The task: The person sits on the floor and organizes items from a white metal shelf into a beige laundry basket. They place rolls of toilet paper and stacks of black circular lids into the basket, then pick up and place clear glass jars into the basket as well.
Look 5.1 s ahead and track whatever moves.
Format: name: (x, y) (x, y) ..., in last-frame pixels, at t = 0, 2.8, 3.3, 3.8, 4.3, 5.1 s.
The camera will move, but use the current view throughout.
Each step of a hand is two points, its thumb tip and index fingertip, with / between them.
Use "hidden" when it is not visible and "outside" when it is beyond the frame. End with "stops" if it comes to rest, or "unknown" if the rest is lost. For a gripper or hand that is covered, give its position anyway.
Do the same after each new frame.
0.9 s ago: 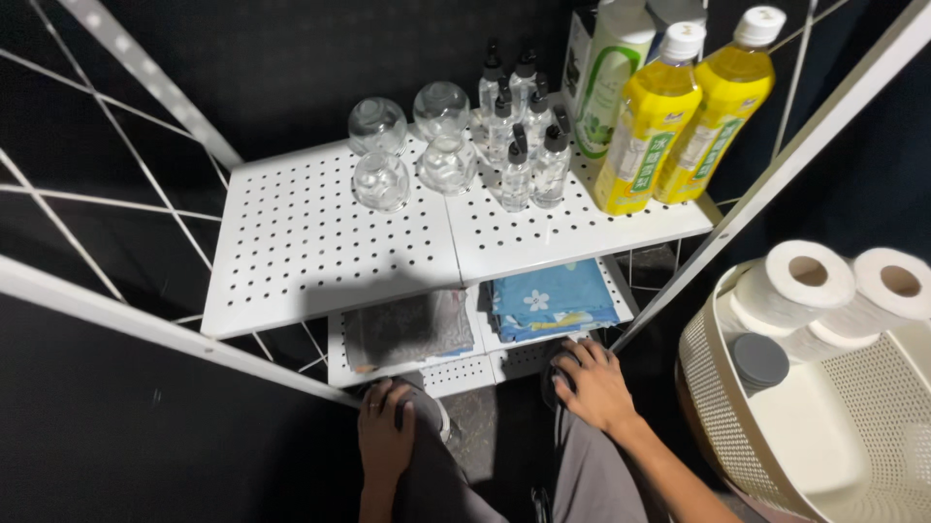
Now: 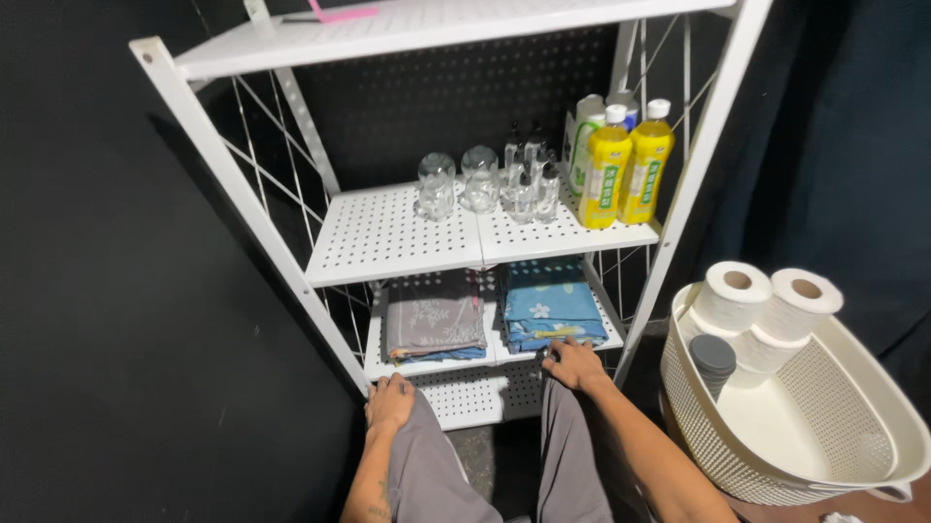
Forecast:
clear round glass jar: (433, 202) (433, 202) (433, 202) (433, 202) (437, 193) (561, 303)

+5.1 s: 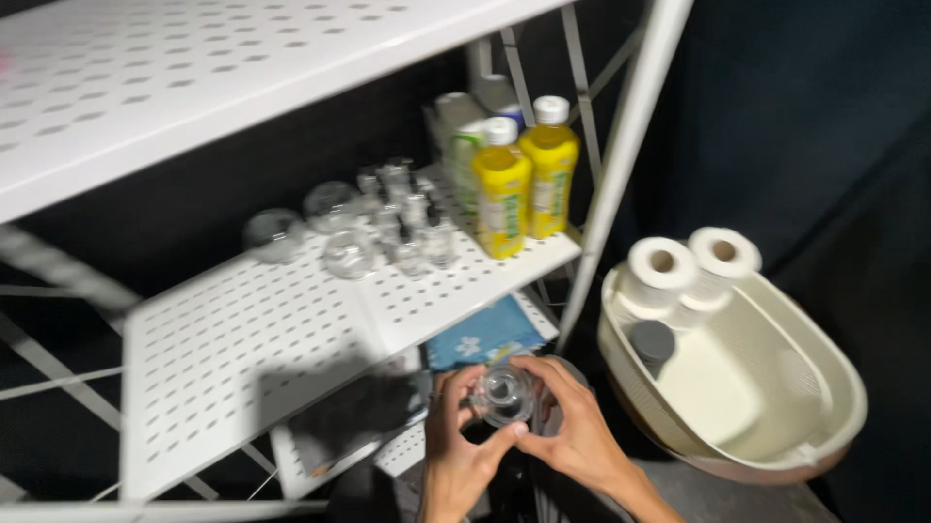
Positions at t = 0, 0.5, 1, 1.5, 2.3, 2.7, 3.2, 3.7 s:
clear round glass jar: (503, 395) (722, 385) (678, 353) (670, 342) (680, 341) stops
clear round glass jar: (349, 254) (349, 254) (349, 254) (349, 254) (349, 254) (349, 254) (336, 249) (341, 308)
left hand: (518, 425)/(484, 369) (713, 407)/(717, 354) (677, 353)/(680, 348) (668, 371)/(669, 370) (633, 398)/(638, 384) (493, 395)/(492, 377) (334, 266)/(290, 243) (338, 325)/(306, 301)
right hand: (509, 425)/(509, 365) (700, 404)/(735, 350) (672, 384)/(681, 342) (674, 363)/(678, 338) (634, 400)/(597, 370) (486, 372)/(462, 368) (333, 278)/(366, 232) (333, 345)/(351, 275)

